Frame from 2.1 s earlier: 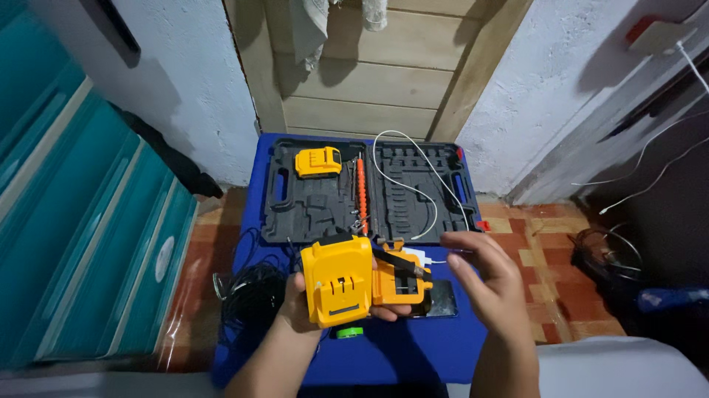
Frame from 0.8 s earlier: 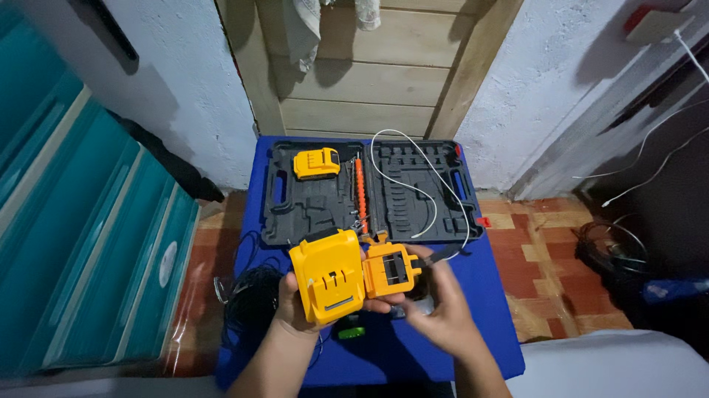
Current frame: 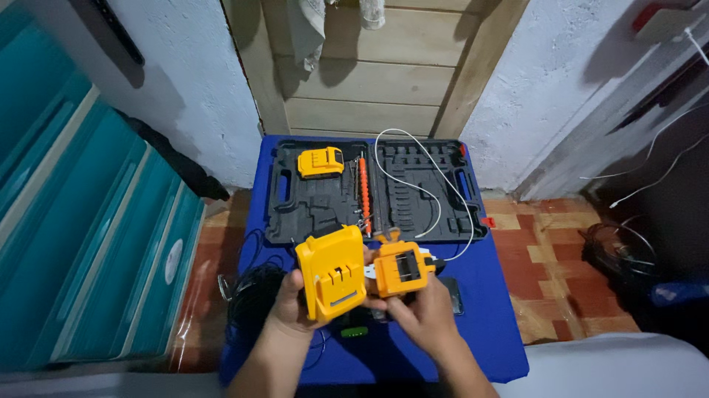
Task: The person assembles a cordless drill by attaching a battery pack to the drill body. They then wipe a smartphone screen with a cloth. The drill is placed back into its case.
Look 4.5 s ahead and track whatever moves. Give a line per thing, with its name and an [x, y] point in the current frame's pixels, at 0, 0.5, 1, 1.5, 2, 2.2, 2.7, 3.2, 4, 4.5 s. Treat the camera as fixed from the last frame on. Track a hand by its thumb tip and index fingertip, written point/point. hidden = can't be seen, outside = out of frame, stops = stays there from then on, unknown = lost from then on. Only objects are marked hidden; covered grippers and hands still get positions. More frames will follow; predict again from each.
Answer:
yellow and black cordless drill: [400, 276] [403, 274] [397, 280] [398, 285] [398, 286] [399, 290] [406, 290] [411, 287] [423, 277] [423, 275]
yellow and black 48V battery pack: [332, 272] [334, 257] [342, 249] [345, 252] [349, 251] [348, 248] [351, 244] [356, 242] [367, 232] [364, 228]
left hand: [293, 272]/[355, 235] [322, 271]/[342, 227] [343, 291]/[334, 225] [353, 290]/[341, 226] [352, 268]/[340, 229] [347, 253]/[336, 224] [348, 242]/[336, 225] [353, 237]/[344, 229] [366, 232]/[349, 216] [361, 224]/[355, 214]
right hand: [391, 296]/[393, 273] [393, 293]/[404, 275] [386, 290]/[410, 278] [387, 289]/[412, 275] [383, 283]/[408, 259] [380, 276]/[406, 253] [385, 269]/[405, 245] [387, 260]/[398, 235] [391, 247]/[396, 221] [392, 243]/[401, 220]

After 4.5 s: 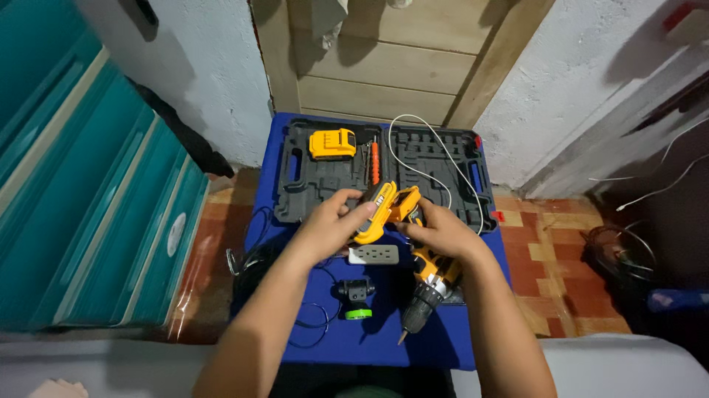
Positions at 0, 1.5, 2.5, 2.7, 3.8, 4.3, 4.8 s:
yellow and black cordless drill: [429, 263] [423, 266] [418, 222] [417, 223] [424, 272] [420, 279] [422, 279]
yellow and black 48V battery pack: [373, 211] [377, 213] [368, 227] [368, 226] [391, 210] stops
left hand: [371, 207]/[364, 197] [376, 208]/[365, 203] [347, 257]/[368, 194] [350, 266]/[364, 194] [385, 217]/[377, 192] [386, 241]/[385, 193] [384, 235]/[379, 194]
right hand: [399, 229]/[410, 207] [396, 232]/[409, 208] [412, 243]/[442, 234] [414, 250]/[445, 237] [409, 237]/[414, 212] [401, 234]/[401, 220] [397, 232]/[398, 226]

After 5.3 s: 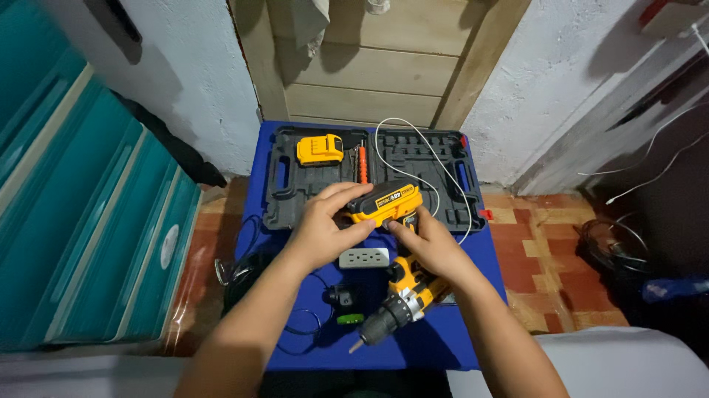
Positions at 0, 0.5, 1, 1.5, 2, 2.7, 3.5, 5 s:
yellow and black cordless drill: [411, 273] [422, 261] [428, 258] [426, 254] [428, 254] [426, 262] [421, 266] [424, 271]
yellow and black 48V battery pack: [384, 201] [402, 190] [410, 190] [405, 191] [400, 191] [409, 190] [415, 191] [415, 196]
left hand: [370, 225]/[370, 187] [388, 213]/[388, 178] [396, 212]/[398, 176] [396, 215]/[396, 179] [394, 213]/[390, 179] [410, 205]/[391, 173] [420, 216]/[394, 180] [391, 230]/[411, 167]
right hand: [392, 227]/[402, 215] [410, 213]/[428, 198] [419, 213]/[435, 198] [417, 214]/[437, 201] [422, 213]/[439, 198] [417, 215]/[420, 205] [416, 213]/[413, 199] [419, 220]/[414, 208]

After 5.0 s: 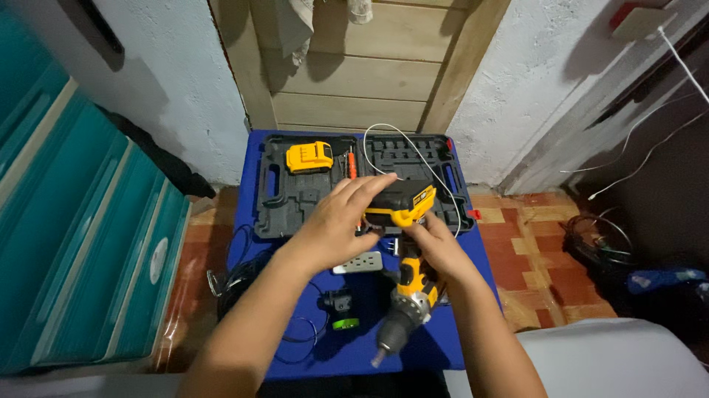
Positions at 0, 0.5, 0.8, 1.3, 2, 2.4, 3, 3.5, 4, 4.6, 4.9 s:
yellow and black cordless drill: [412, 274] [412, 297] [408, 299] [408, 303] [411, 307] [411, 306] [408, 306] [408, 309] [408, 311] [407, 303] [404, 284]
yellow and black 48V battery pack: [399, 201] [380, 217] [375, 215] [379, 219] [380, 225] [368, 206] [370, 219] [373, 227] [374, 233] [381, 213] [328, 163]
left hand: [377, 236]/[393, 173] [375, 260]/[396, 191] [374, 234]/[393, 194] [376, 248]/[398, 198] [371, 268]/[405, 198] [363, 240]/[385, 177] [355, 233]/[389, 194] [361, 251]/[390, 200] [367, 264]/[393, 210] [371, 241]/[397, 186] [297, 153]/[333, 135]
right hand: [406, 224]/[400, 212] [381, 244]/[370, 265] [375, 250]/[356, 277] [375, 252]/[356, 280] [377, 254]/[359, 278] [374, 255]/[356, 279] [372, 258]/[353, 284] [374, 259]/[354, 286] [371, 263]/[353, 289] [373, 252]/[358, 276] [386, 238]/[379, 236]

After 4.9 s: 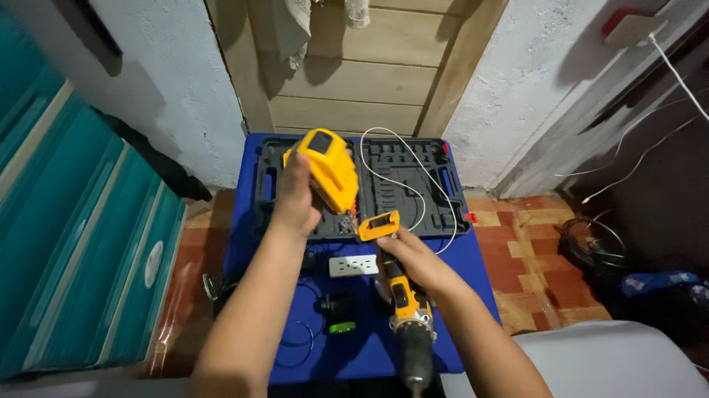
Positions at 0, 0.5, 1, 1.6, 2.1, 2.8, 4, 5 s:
yellow and black cordless drill: [401, 290] [416, 256] [447, 251] [445, 270] [450, 265] [449, 257] [438, 282] [426, 276]
yellow and black 48V battery pack: [326, 169] [323, 194] [352, 226] [376, 252] [394, 258] [394, 255] [408, 210] [419, 213]
left hand: [295, 159]/[330, 142] [270, 167]/[323, 158] [310, 187]/[363, 192] [349, 200]/[386, 219] [382, 229]/[395, 226] [411, 300]/[402, 220] [395, 257]/[394, 196] [422, 252]/[399, 181]
right hand: [384, 243]/[377, 242] [414, 229]/[425, 202] [430, 249]/[453, 228] [423, 263]/[457, 246] [429, 260]/[458, 242] [423, 258]/[448, 238] [430, 250]/[446, 230] [424, 242]/[435, 212]

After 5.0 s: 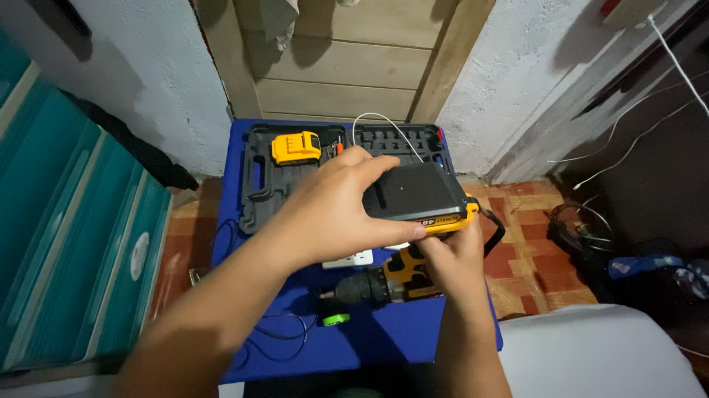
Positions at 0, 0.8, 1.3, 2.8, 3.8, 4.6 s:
yellow and black cordless drill: [419, 263] [418, 259] [417, 260] [415, 267] [408, 254] [404, 242]
yellow and black 48V battery pack: [413, 199] [412, 198] [419, 198] [421, 205] [411, 186] [409, 176]
left hand: [416, 240]/[392, 165] [418, 242]/[391, 164] [421, 243]/[396, 162] [427, 247]/[403, 166] [410, 207]/[380, 131] [397, 287]/[383, 216]
right hand: [417, 228]/[429, 197] [415, 224]/[429, 192] [419, 229]/[437, 193] [416, 229]/[426, 200] [407, 210]/[414, 196] [401, 192]/[404, 181]

